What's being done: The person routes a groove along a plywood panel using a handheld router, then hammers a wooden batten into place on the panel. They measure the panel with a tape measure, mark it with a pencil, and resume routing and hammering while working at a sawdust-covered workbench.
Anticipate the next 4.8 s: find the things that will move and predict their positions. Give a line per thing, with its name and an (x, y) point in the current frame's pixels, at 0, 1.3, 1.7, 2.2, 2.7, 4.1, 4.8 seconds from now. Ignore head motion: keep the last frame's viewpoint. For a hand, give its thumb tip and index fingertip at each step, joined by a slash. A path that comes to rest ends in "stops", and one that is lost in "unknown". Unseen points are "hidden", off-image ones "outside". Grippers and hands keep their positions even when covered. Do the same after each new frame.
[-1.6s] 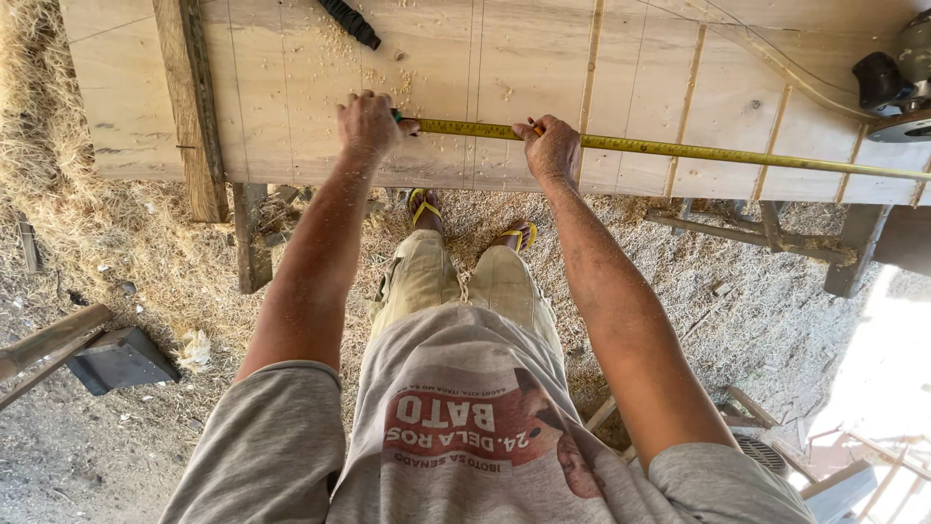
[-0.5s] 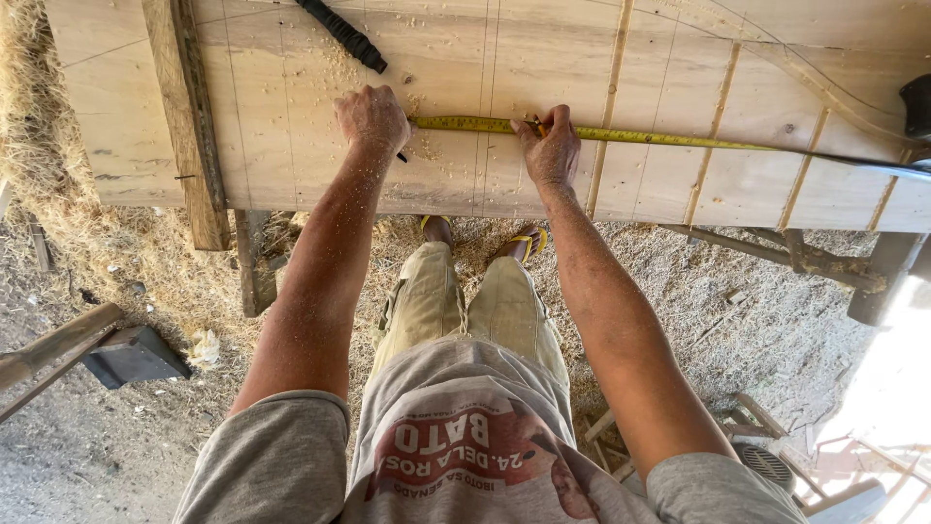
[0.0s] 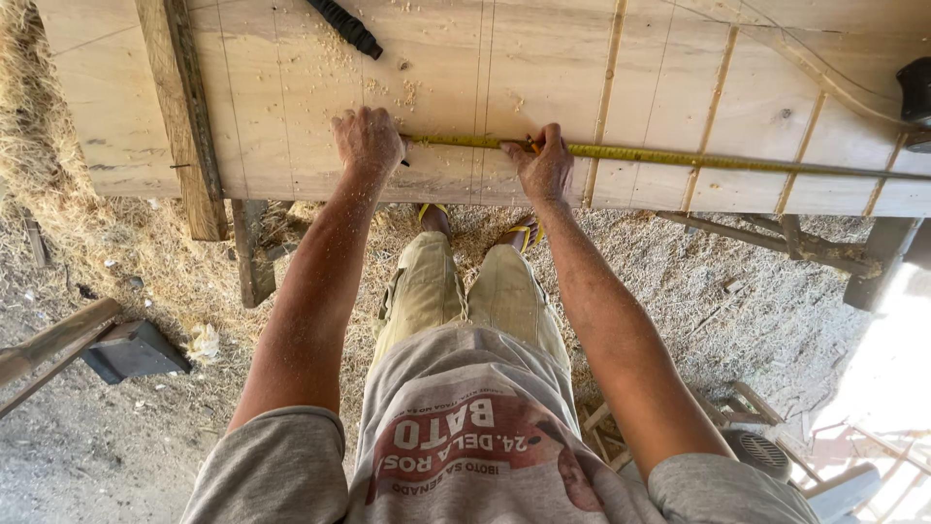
teal tape measure with yellow blade: (402, 140) (404, 146) (409, 146) (414, 145) (414, 146) (416, 147) (422, 146)
yellow pencil: (529, 143) (534, 144) (533, 145) (479, 161) (494, 175) (453, 175) (455, 173)
right hand: (503, 142)/(537, 140) (503, 144)/(539, 140) (506, 140)/(541, 135) (469, 149)/(466, 159) (485, 167)/(494, 165) (445, 167)/(454, 166) (445, 166)/(454, 167)

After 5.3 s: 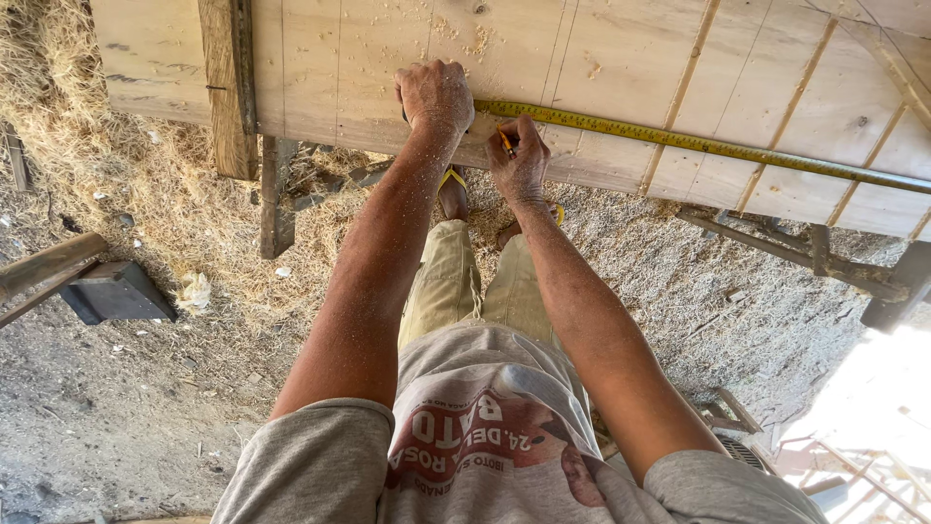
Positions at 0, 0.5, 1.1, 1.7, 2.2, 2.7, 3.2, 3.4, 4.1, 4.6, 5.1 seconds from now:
teal tape measure with yellow blade: (471, 106) (472, 106) (472, 106) (459, 98) outside outside outside outside outside outside outside
yellow pencil: (506, 143) (507, 137) (546, 154) (587, 117) outside outside (617, 1) outside outside (585, 3) (569, 16)
left hand: (455, 95)/(441, 90) (458, 90)/(440, 90) (456, 93)/(445, 91) (447, 89)/(438, 83) outside outside outside outside outside outside outside
right hand: (494, 132)/(507, 135) (495, 128)/(507, 131) (541, 138)/(543, 144) (591, 100)/(595, 105) outside outside outside outside outside outside (559, 9)/(565, 2)

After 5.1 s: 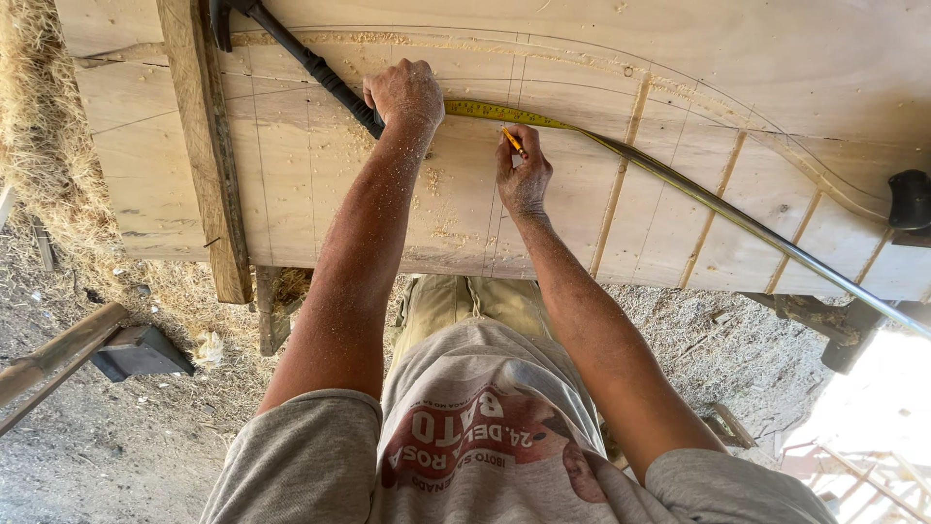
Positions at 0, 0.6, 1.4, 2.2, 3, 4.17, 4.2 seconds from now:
teal tape measure with yellow blade: (444, 106) (446, 107) (454, 106) (453, 106) (466, 121) (188, 177) (185, 177)
yellow pencil: (514, 143) (488, 138) (477, 136) (478, 133) (511, 158) (254, 195) (252, 194)
wooden batten: (202, 128) (202, 128) (202, 128) (202, 128) (202, 128) (178, 137) (177, 138)
left hand: (424, 98)/(413, 94) (427, 96)/(413, 94) (438, 91)/(420, 90) (438, 89)/(419, 89) (453, 113)/(436, 99) (215, 154)/(195, 160) (210, 151)/(192, 157)
right hand: (504, 138)/(509, 132) (481, 133)/(486, 131) (472, 130)/(480, 128) (473, 129)/(481, 127) (514, 154)/(505, 159) (282, 176)/(285, 165) (280, 174)/(284, 163)

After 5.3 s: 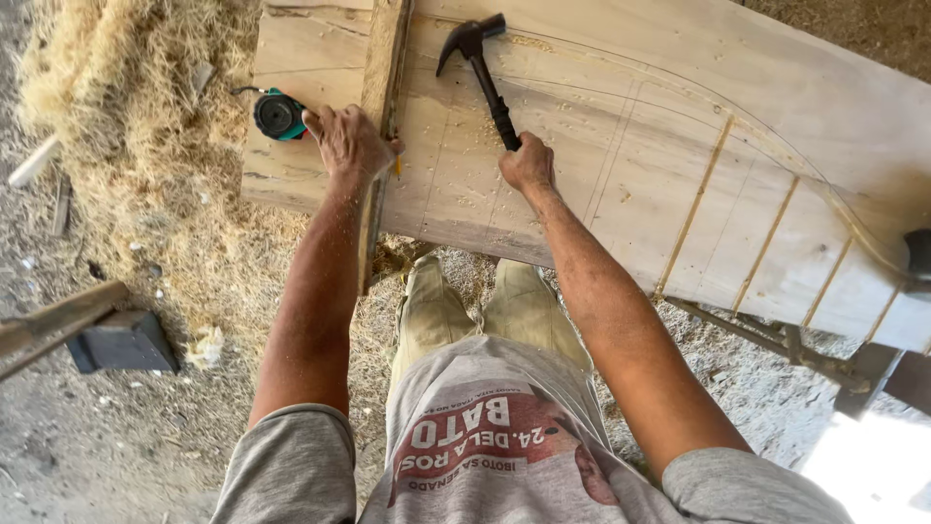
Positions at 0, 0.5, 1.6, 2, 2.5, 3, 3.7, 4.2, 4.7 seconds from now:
black claw hammer: (487, 84) (622, 177) (673, 204) (669, 184) (682, 206) (682, 206) (693, 192) (681, 190) (681, 194)
wooden batten: (381, 102) (508, 145) (493, 148) (507, 148) (533, 138) (575, 144) (558, 142) (552, 164) (551, 172)
left hand: (396, 146)/(361, 130) (517, 173)/(491, 142) (486, 172)/(463, 154) (485, 133)/(498, 104) (533, 137)/(555, 127) (521, 204)/(517, 175) (528, 243)/(504, 207) stops
right hand: (510, 150)/(518, 143) (587, 232)/(587, 233) (628, 250)/(631, 250) (636, 216)/(645, 221) (547, 269)/(540, 254) (526, 226)/(532, 210) (606, 227)/(660, 219) (619, 235)/(656, 234) (619, 236)/(654, 235)

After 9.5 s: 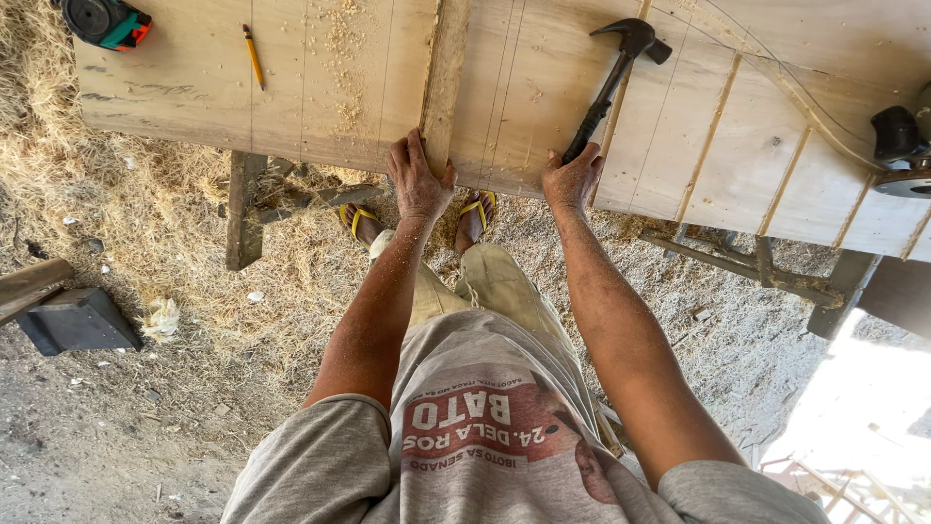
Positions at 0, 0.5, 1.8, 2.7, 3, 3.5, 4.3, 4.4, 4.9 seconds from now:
black claw hammer: (608, 87) (608, 88) (623, 75) outside outside outside (473, 86) (472, 91) (473, 93)
wooden batten: (444, 67) (446, 65) (454, 18) outside outside outside (439, 85) stops
left hand: (447, 167)/(412, 128) (454, 161)/(408, 124) (454, 55)/outside (453, 43)/outside (453, 43)/outside (452, 52)/outside (431, 165)/(390, 186) (436, 163)/(402, 171) (434, 158)/(404, 169)
right hand: (552, 151)/(587, 141) (551, 153)/(586, 144) (588, 130)/(597, 138) outside outside (546, 14)/(540, 58) (494, 144)/(502, 165) (491, 147)/(501, 168) (486, 149)/(493, 169)

